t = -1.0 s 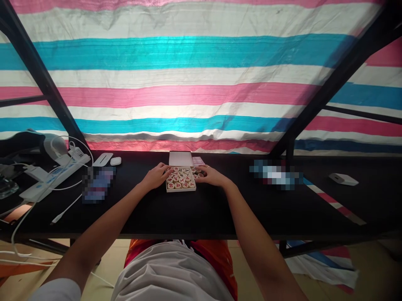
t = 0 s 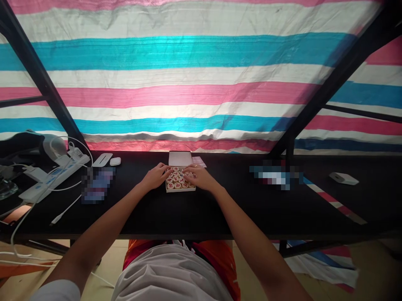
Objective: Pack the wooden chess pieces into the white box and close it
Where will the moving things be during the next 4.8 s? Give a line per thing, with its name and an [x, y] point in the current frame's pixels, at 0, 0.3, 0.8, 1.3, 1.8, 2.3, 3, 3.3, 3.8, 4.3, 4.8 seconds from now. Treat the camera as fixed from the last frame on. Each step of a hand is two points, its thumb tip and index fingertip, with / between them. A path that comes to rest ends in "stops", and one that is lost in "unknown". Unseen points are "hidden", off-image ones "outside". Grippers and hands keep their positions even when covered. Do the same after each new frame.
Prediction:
round wooden chess piece: hidden [184, 177] [184, 177] [183, 177] [204, 166] [207, 183] [202, 183] [199, 182] stops
right hand: [185, 176]/[181, 173] [183, 180]/[180, 177] [183, 177]/[181, 175] [182, 178]/[180, 176] [204, 168]/[203, 163] [206, 184]/[204, 174] [200, 183]/[203, 168] [198, 181]/[201, 168] [196, 180]/[199, 169] [207, 172]/[204, 166] [203, 179]/[198, 169]

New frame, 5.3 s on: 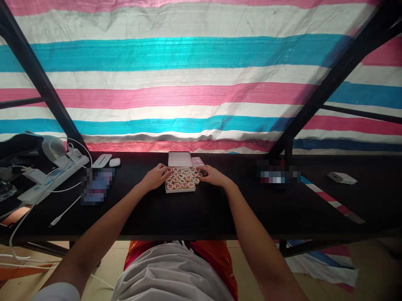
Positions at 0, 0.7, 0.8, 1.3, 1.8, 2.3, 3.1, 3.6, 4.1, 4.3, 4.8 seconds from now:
round wooden chess piece: hidden hidden hidden hidden [187, 177] [185, 178] [204, 180] [201, 179] hidden hidden hidden
left hand: [171, 171]/[172, 170] [171, 171]/[171, 170] [171, 171]/[171, 170] [171, 172]/[171, 170] [171, 172]/[171, 170] [171, 171]/[171, 170] [171, 173]/[172, 168] [174, 178]/[177, 177] [171, 176]/[170, 179] [172, 177]/[171, 180] [165, 171]/[166, 170]
right hand: [199, 179]/[196, 169] [198, 180]/[193, 169] [198, 180]/[193, 169] [187, 178]/[184, 174] [186, 178]/[182, 176] [186, 182]/[178, 179] [208, 183]/[203, 173] [201, 180]/[200, 176] [188, 187]/[185, 183] [194, 181]/[190, 177] [191, 185]/[185, 176]

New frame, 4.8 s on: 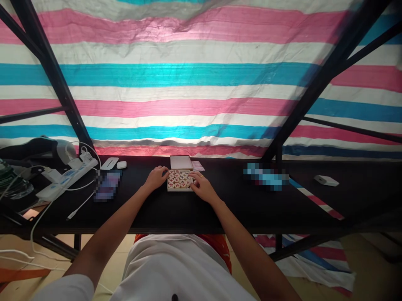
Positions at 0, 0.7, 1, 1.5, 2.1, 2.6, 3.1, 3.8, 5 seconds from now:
round wooden chess piece: [190, 181] [204, 187] [199, 186] stops
round wooden chess piece: hidden hidden hidden hidden [183, 188] [202, 192] [200, 187] stops
round wooden chess piece: hidden hidden hidden hidden hidden hidden hidden [184, 188] [205, 173]
right hand: [192, 184]/[187, 176] [203, 186]/[202, 185] [199, 188]/[197, 188] [187, 192]/[183, 185] [181, 193]/[179, 185] [205, 193]/[202, 192] [197, 192]/[194, 187] [184, 194]/[180, 183] [211, 176]/[204, 172]

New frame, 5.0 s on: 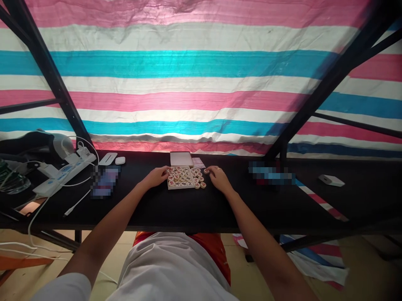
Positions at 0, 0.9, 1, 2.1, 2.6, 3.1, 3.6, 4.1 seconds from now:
round wooden chess piece: hidden [177, 176] [176, 178] [190, 181] [218, 174] [209, 178] [205, 178] [205, 177]
left hand: [170, 174]/[173, 170] [177, 177]/[178, 175] [180, 179]/[180, 179] [188, 186]/[188, 186] [173, 174]/[174, 173] [174, 175]/[174, 174] [171, 170]/[174, 165] [168, 171]/[172, 168]
right hand: [212, 175]/[205, 171] [210, 175]/[205, 173] [210, 176]/[204, 174] [192, 185]/[189, 180] [219, 173]/[221, 175] [210, 177]/[211, 179] [209, 178]/[206, 178] [209, 179]/[206, 177]

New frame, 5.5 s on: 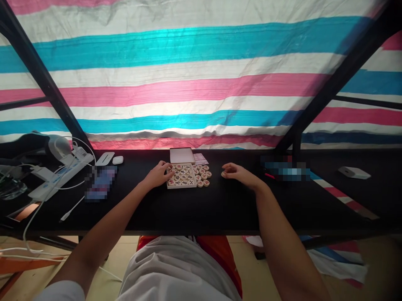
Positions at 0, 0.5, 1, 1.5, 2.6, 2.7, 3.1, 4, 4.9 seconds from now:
round wooden chess piece: [224, 174] [211, 179] [211, 177] [211, 178] [209, 179] [209, 179] [209, 179] [209, 179] hidden
round wooden chess piece: hidden hidden hidden hidden hidden hidden hidden [220, 168] [214, 177]
left hand: [174, 173]/[173, 168] [172, 168]/[172, 165] [169, 166]/[172, 164] [172, 168]/[174, 167] [178, 173]/[181, 168] [183, 180]/[187, 174] [191, 194]/[195, 186] [175, 176]/[176, 174] [176, 176]/[177, 174]
right hand: [222, 175]/[222, 170] [212, 182]/[209, 171] [214, 176]/[208, 172] [215, 178]/[209, 174] [213, 172]/[210, 168] [210, 170]/[207, 167] [202, 177]/[197, 175] [219, 167]/[218, 164] [212, 178]/[212, 172]

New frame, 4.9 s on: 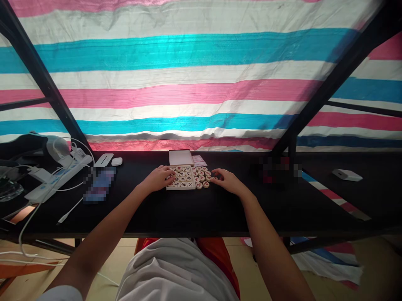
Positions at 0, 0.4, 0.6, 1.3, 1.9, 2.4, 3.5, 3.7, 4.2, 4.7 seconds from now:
round wooden chess piece: hidden hidden hidden hidden [173, 173] [218, 166] [210, 170] stops
round wooden chess piece: hidden hidden hidden hidden hidden hidden hidden hidden [182, 173] [218, 176]
left hand: [175, 178]/[176, 176] [175, 178]/[176, 176] [175, 177]/[176, 176] [175, 177]/[177, 174] [167, 174]/[170, 175] [169, 176]/[169, 177] [178, 181]/[173, 180] stops
right hand: [210, 179]/[211, 173] [212, 184]/[211, 178] [211, 184]/[211, 176] [207, 177]/[206, 171] [174, 179]/[169, 177] [218, 167]/[218, 167] [212, 164]/[208, 160] [189, 175]/[181, 175] [185, 174]/[180, 169] [217, 177]/[217, 165]

